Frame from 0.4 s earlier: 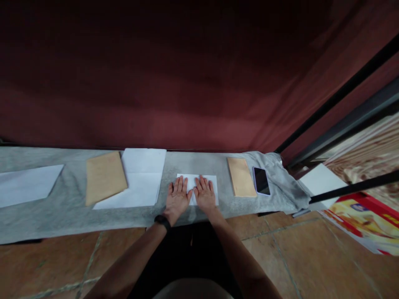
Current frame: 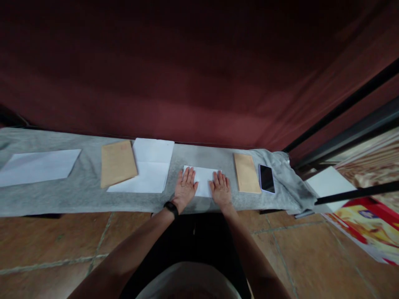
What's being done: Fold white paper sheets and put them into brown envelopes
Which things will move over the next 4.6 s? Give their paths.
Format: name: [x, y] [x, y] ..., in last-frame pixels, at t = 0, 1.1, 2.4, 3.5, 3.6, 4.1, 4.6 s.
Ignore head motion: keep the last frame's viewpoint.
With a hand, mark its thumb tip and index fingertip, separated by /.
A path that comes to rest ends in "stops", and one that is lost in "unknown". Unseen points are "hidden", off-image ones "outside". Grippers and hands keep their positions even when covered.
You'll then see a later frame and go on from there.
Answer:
folded white paper sheet: [202, 182] [200, 180] [200, 180] [195, 186] [195, 185] [194, 182] [195, 179]
left hand: [197, 183]/[195, 172] [189, 185]/[186, 174] unknown
right hand: [211, 183]/[215, 173] [212, 182]/[216, 173] [214, 190]/[218, 181] [208, 201]/[199, 194] [208, 203]/[199, 194] [206, 202]/[199, 194] [206, 195]/[202, 195]

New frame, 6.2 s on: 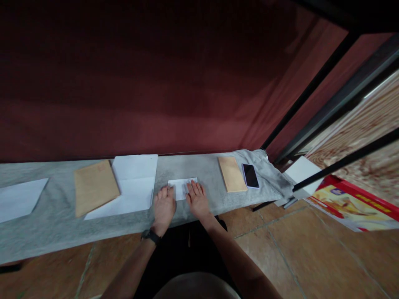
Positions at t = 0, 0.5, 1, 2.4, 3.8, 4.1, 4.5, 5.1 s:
left hand: [174, 196]/[175, 188] [183, 196]/[176, 185] [182, 196]/[175, 186] [177, 190]/[171, 180] [181, 192]/[180, 181] [179, 192]/[175, 182] [181, 192]/[175, 182] [188, 199]/[185, 188]
right hand: [188, 196]/[188, 185] [195, 193]/[196, 183] [191, 191]/[192, 182] [191, 180]/[189, 179] [192, 189]/[194, 180] [192, 189]/[196, 179] [192, 188]/[197, 179] [192, 197]/[195, 187]

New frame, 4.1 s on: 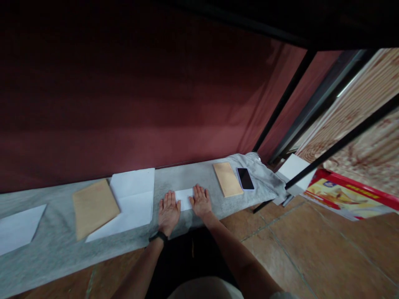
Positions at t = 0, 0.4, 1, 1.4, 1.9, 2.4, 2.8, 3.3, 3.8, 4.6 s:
folded white paper sheet: [184, 199] [184, 199] [185, 199] [186, 198] [188, 198] [185, 200] [193, 179] [189, 202] stops
left hand: [178, 203]/[173, 194] [180, 203]/[173, 194] [187, 209]/[184, 198] [183, 209]/[178, 199] [185, 202]/[183, 193] [180, 194]/[181, 191] [181, 189]/[183, 187] [182, 216]/[187, 207] [190, 208]/[189, 197] [183, 216]/[189, 207]
right hand: [191, 198]/[194, 188] [191, 198]/[194, 188] [192, 206]/[193, 196] [196, 206]/[199, 195] [196, 205]/[199, 195] [195, 206]/[199, 195] [208, 197]/[208, 186] [196, 206]/[193, 197] [194, 207]/[195, 196] [197, 207]/[197, 197]

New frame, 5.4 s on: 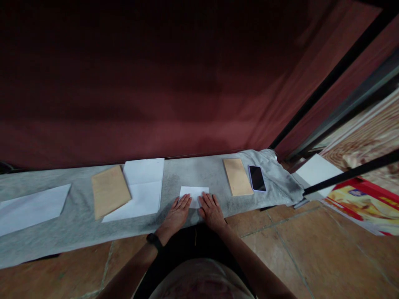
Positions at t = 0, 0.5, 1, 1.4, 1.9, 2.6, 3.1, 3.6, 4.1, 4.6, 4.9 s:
folded white paper sheet: [194, 198] [195, 197] [196, 198] [194, 197] [194, 196] [195, 196] [196, 197] [196, 197] [195, 197] [196, 197] [192, 182]
left hand: [185, 210]/[192, 201] [196, 201]/[195, 189] [193, 201]/[189, 189] [202, 204]/[203, 193] [204, 202]/[207, 191] [191, 201]/[188, 189] unknown
right hand: [199, 209]/[199, 199] [200, 209]/[201, 197] [202, 203]/[202, 193] [208, 203]/[207, 193] [208, 203]/[207, 193] [198, 205]/[198, 194] [203, 204]/[206, 194] [195, 203]/[198, 192] [205, 198]/[205, 189] [206, 189]/[204, 187] [206, 187]/[202, 186]

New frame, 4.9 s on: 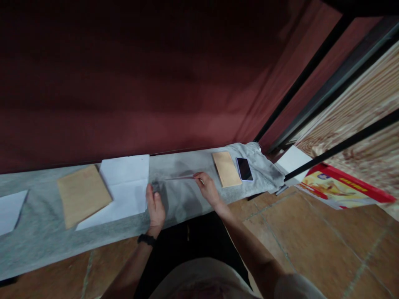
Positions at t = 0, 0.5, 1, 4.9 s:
folded white paper sheet: [181, 177] [189, 190] stops
left hand: [157, 196]/[151, 185] [194, 196]/[194, 185] [188, 195]/[187, 183] [196, 200]/[196, 188]
right hand: [196, 180]/[192, 180] [205, 199]/[197, 198] [191, 193]/[193, 182] [226, 183]/[219, 178]

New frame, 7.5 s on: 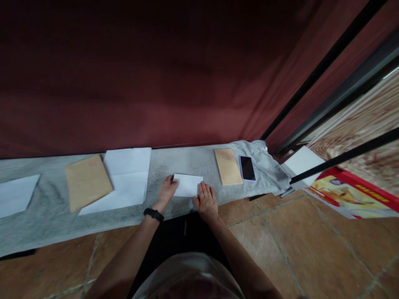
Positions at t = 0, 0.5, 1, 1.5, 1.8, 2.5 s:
folded white paper sheet: [188, 185] [192, 177] [188, 186] stops
left hand: [177, 182]/[178, 179] [179, 175]/[181, 175] [177, 186]/[174, 172] [184, 189]/[184, 179] [185, 192]/[186, 180] [184, 192]/[180, 180]
right hand: [196, 198]/[199, 185] [195, 184]/[191, 175] [204, 185]/[203, 180] [200, 188]/[200, 179] [189, 189]/[191, 179] [196, 189]/[200, 178]

